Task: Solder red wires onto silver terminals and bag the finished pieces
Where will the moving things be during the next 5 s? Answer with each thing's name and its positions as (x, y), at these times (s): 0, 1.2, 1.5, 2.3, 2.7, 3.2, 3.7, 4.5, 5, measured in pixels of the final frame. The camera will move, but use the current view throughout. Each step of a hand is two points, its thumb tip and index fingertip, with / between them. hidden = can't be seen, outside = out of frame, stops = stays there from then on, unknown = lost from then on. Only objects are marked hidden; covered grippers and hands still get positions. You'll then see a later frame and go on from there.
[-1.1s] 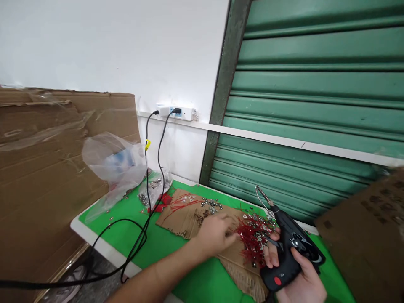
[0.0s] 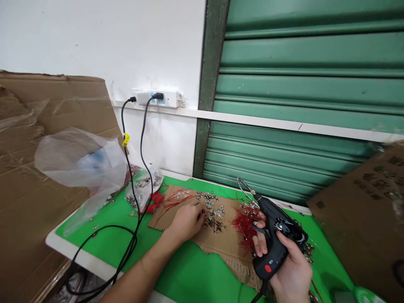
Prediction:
black soldering gun: (277, 229) (267, 228) (267, 229) (260, 229) (252, 227) (250, 224) (251, 226) (240, 235) (238, 236)
red wire with silver terminal: hidden hidden hidden hidden hidden hidden (189, 202) (191, 212) (193, 215)
left hand: (204, 214)/(208, 215) (198, 212)/(207, 213) (200, 212)/(205, 211) (186, 200)/(185, 200) (186, 196)/(184, 197) (182, 195)/(181, 196) (185, 206)/(190, 200) (188, 210)/(188, 211) (191, 215)/(190, 215)
right hand: (276, 231)/(268, 215) (266, 229)/(258, 218) (266, 229)/(258, 219) (257, 229)/(249, 221) (250, 228)/(243, 220) (248, 226)/(239, 223) (245, 224)/(235, 224) (230, 233)/(226, 244) (228, 234)/(226, 245)

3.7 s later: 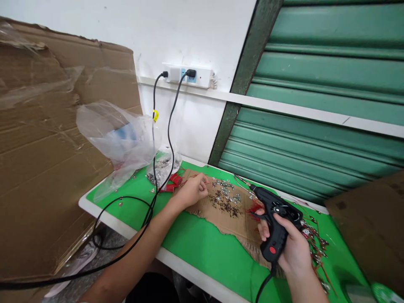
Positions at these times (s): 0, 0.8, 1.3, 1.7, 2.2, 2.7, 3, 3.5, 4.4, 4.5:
black soldering gun: (278, 215) (262, 222) (260, 223) (260, 222) (259, 222) (259, 221) (260, 221) (260, 221) (262, 221) (264, 221)
red wire with silver terminal: (208, 187) (209, 196) stops
left hand: (204, 190)/(209, 185) (207, 194)/(205, 195) (209, 199)/(208, 199) stops
right hand: (272, 213)/(260, 212) (252, 219)/(245, 229) (250, 220)/(245, 229) (250, 221)/(244, 230) (249, 221)/(245, 230) (249, 221)/(246, 231) (249, 221)/(247, 232) (249, 222)/(248, 233) (254, 222)/(247, 225) (257, 221)/(249, 221)

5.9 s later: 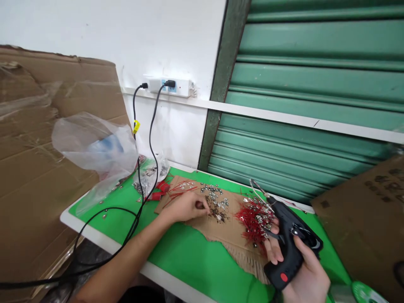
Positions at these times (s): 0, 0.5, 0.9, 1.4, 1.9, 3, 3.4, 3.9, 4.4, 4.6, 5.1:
black soldering gun: (292, 233) (301, 235) (279, 231) (265, 218) (248, 206) (248, 207) (244, 211) (236, 212) (235, 215) stops
red wire with silver terminal: (210, 212) (224, 201) hidden hidden hidden hidden hidden hidden hidden hidden hidden
left hand: (209, 210)/(210, 212) (223, 200)/(222, 198) (201, 190)/(204, 188) (201, 195)/(201, 196) (193, 195)/(192, 195) (193, 195)/(192, 196) (193, 196)/(191, 198) (193, 196)/(192, 199) (191, 198)/(192, 199) stops
right hand: (292, 235)/(283, 222) (302, 240)/(294, 225) (277, 231)/(269, 219) (261, 216)/(251, 214) (244, 203)/(233, 206) (243, 204)/(235, 204) (237, 209)/(228, 212) (229, 209)/(223, 220) (228, 213)/(222, 224) stops

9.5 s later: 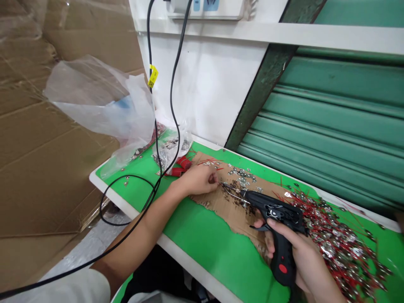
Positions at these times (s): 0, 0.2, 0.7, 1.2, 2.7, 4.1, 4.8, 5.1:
black soldering gun: (279, 219) (278, 219) (281, 219) (280, 219) (282, 221) (345, 236) outside outside
red wire with silver terminal: (218, 183) (218, 183) (218, 183) (218, 183) (219, 182) (221, 182) (314, 220) hidden
left hand: (215, 184)/(216, 185) (215, 184)/(216, 185) (215, 184)/(215, 185) (215, 184)/(216, 185) (218, 184)/(215, 185) (219, 183)/(219, 185) (322, 228)/(315, 210) (236, 172)/(239, 171)
right hand: (267, 217)/(256, 223) (266, 218)/(258, 229) (267, 216)/(255, 221) (267, 216)/(256, 225) (271, 216)/(257, 219) (337, 229)/(314, 215) outside outside/(379, 228)

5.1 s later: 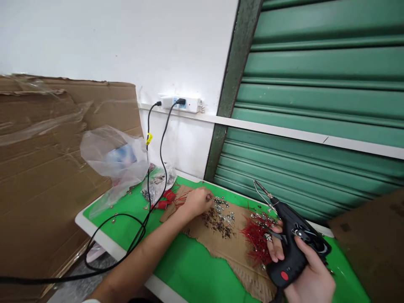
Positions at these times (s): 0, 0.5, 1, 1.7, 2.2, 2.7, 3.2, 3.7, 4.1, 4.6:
black soldering gun: (294, 236) (286, 233) (282, 232) (276, 232) (273, 230) (273, 231) (269, 231) (267, 232) stops
left hand: (210, 199)/(213, 198) (212, 201)/(213, 201) (205, 206)/(208, 204) (215, 214)/(211, 214) (213, 219)/(213, 217) (206, 214)/(210, 215) (187, 202)/(185, 206) (192, 198)/(192, 200) (204, 210)/(204, 210) (203, 211)/(205, 212)
right hand: (294, 237)/(284, 224) (287, 233)/(280, 221) (280, 232)/(272, 220) (273, 232)/(264, 224) (270, 230)/(262, 222) (271, 231)/(263, 223) (266, 230)/(257, 223) (263, 229)/(253, 224) stops

